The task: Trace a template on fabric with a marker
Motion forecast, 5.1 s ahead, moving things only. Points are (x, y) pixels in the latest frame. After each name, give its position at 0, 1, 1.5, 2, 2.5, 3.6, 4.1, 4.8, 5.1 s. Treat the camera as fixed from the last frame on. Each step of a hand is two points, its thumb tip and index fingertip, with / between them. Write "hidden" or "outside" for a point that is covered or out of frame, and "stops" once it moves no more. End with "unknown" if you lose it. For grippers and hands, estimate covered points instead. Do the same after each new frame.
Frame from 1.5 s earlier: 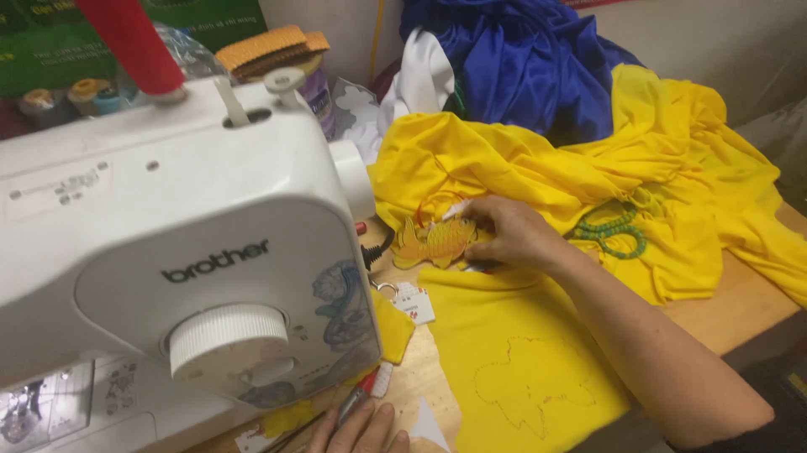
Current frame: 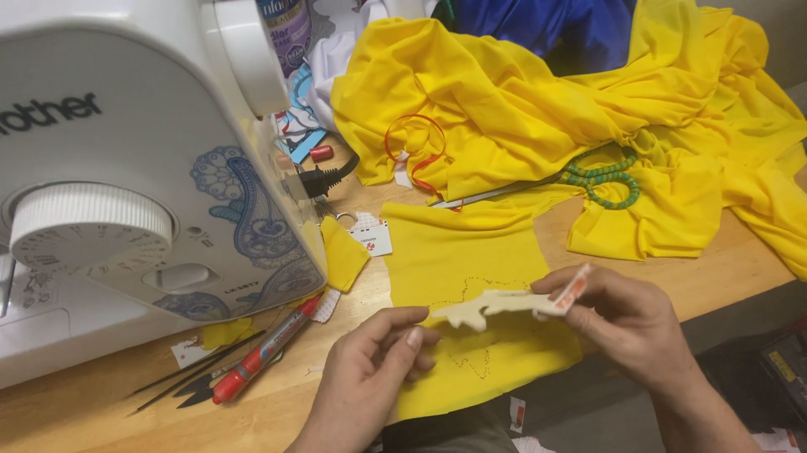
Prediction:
left hand: (417, 335)/(429, 318) (407, 345)/(422, 328) (415, 350)/(439, 321) (423, 352)/(444, 323) (451, 327)/(452, 320) (452, 336)/(454, 331) (443, 332)/(447, 322) (453, 335)/(447, 330) (450, 331)/(445, 335)
right hand: (563, 311)/(549, 297) (548, 324)/(542, 317) (544, 316)/(538, 316) (547, 316)/(536, 319) (550, 315)/(543, 318) (577, 317)/(570, 321) (577, 319)/(568, 323) (571, 323)/(557, 321) (571, 322)/(558, 322)

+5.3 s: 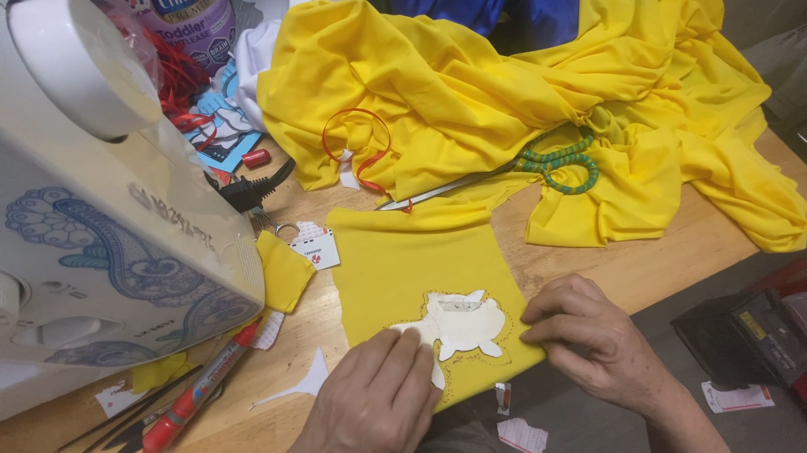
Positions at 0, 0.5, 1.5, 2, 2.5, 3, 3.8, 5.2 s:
goldfish paper template: (448, 326) (447, 324) (448, 325) (450, 328) (451, 327) (453, 325) (450, 311) (410, 293)
left hand: (439, 386)/(430, 351) (451, 386)/(430, 345) (445, 391)/(430, 349) (443, 395)/(430, 343) (448, 392)/(431, 344) (453, 387)/(432, 344) (423, 350)/(418, 348) (358, 321)/(363, 303)
right hand: (538, 339)/(527, 341) (538, 335)/(525, 340) (529, 366)/(525, 342) (532, 367)/(527, 344) (532, 365)/(527, 346) (532, 365)/(528, 344) (533, 363)/(527, 344) (555, 338)/(559, 336)

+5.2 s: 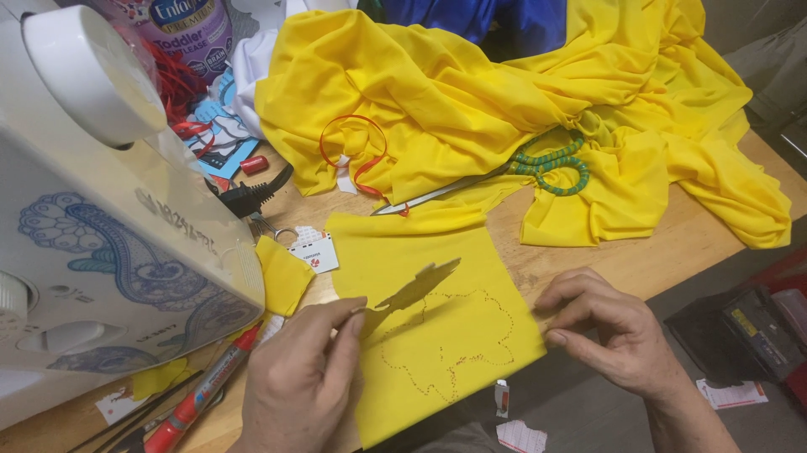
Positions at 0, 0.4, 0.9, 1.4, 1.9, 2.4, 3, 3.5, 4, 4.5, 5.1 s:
goldfish paper template: (406, 294) (373, 289) (356, 289) (324, 362) (284, 409) outside stops
red marker: (204, 391) (204, 391) (204, 391) (204, 391) (204, 391) (204, 391) (204, 391) (204, 391) (204, 391) (194, 429) (399, 433)
left hand: (356, 324)/(360, 306) (322, 298)/(324, 272) (315, 288)/(320, 255) (280, 347)/(287, 308) (237, 390)/(243, 355) (194, 406)/(192, 394) (194, 446)/(183, 418) (210, 438)/(206, 418) outside/(181, 423) (200, 435)/(186, 429) outside
right hand: (549, 337)/(553, 335) (548, 333)/(552, 332) (551, 330)/(549, 333) (556, 316)/(548, 315) (548, 306)/(542, 294) (541, 304)/(538, 295) (541, 303)/(539, 294) (511, 300)/(504, 291) (266, 407)/(263, 377) (317, 362)/(312, 343) outside/(368, 451)

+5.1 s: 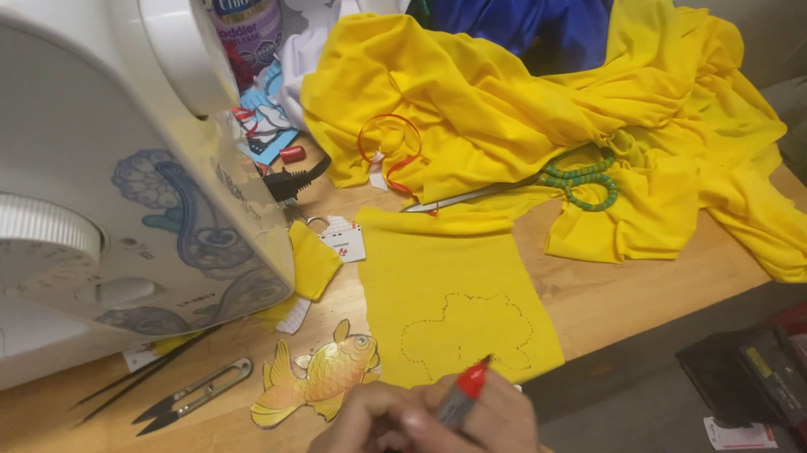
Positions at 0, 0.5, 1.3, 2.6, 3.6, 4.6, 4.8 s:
red marker: (459, 401) (668, 356) (665, 334) (604, 358) (601, 359) (599, 368) (594, 368)
left hand: (412, 424)/(423, 437) (365, 410)/(352, 387) (371, 412)/(352, 376) (479, 398)/(500, 373) (487, 394)/(502, 372) (496, 414)/(496, 377) (493, 413)/(495, 375)
right hand: (408, 425)/(419, 419) (629, 351)/(639, 309) (645, 328)/(653, 315) (583, 374)/(574, 358) (582, 374)/(571, 359) (579, 388)/(572, 373) (575, 385)/(565, 367)

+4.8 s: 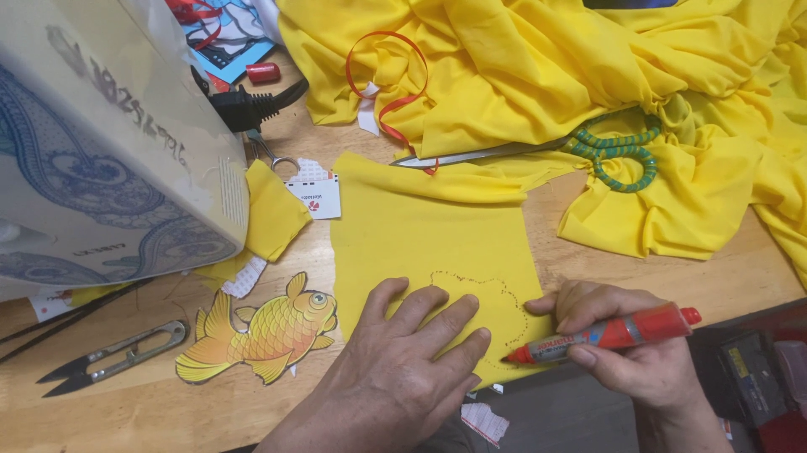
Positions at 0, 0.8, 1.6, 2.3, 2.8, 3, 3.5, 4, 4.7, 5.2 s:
red marker: (603, 336) (597, 336) (596, 340) (597, 340) (597, 343) (600, 340) (596, 337) (599, 342) (611, 315) (615, 318)
left hand: (478, 376)/(485, 336) (478, 373)/(483, 333) (475, 373)/(484, 333) (475, 374)/(487, 332) (468, 372)/(498, 337) (462, 378)/(499, 335) (446, 384)/(493, 331) (447, 385)/(494, 330) (506, 388)/(507, 375) (518, 387)/(521, 376)
right hand: (574, 351)/(563, 331) (569, 352)/(556, 331) (566, 355)/(555, 335) (569, 356)/(558, 331) (567, 360)/(558, 340) (568, 356)/(558, 333) (566, 353)/(559, 329) (570, 359)/(560, 339) (586, 328)/(573, 309) (588, 331)/(579, 314)

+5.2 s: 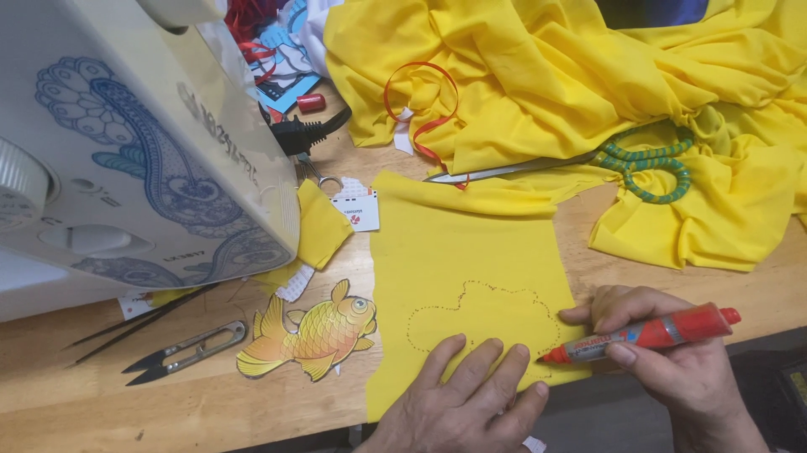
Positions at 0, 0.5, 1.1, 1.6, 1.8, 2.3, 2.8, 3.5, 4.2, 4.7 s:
red marker: (641, 336) (635, 337) (628, 351) (622, 351) (623, 349) (630, 348) (630, 349) (628, 345) stops
left hand: (538, 403)/(539, 390) (538, 452)/(530, 387) outside/(530, 390) (540, 452)/(528, 390) (540, 448)/(529, 391) outside/(527, 390) (540, 446)/(528, 389) (530, 423)/(535, 387) (528, 404)/(537, 391) (538, 424)/(538, 388)
right hand: (612, 348)/(602, 331) (605, 349)/(598, 333) (600, 368)/(587, 348) (592, 368)/(581, 348) (591, 363)/(583, 345) (602, 363)/(591, 342) (600, 366)/(589, 349) (599, 358)/(591, 341) (594, 355)/(589, 341) (595, 350)/(589, 338)

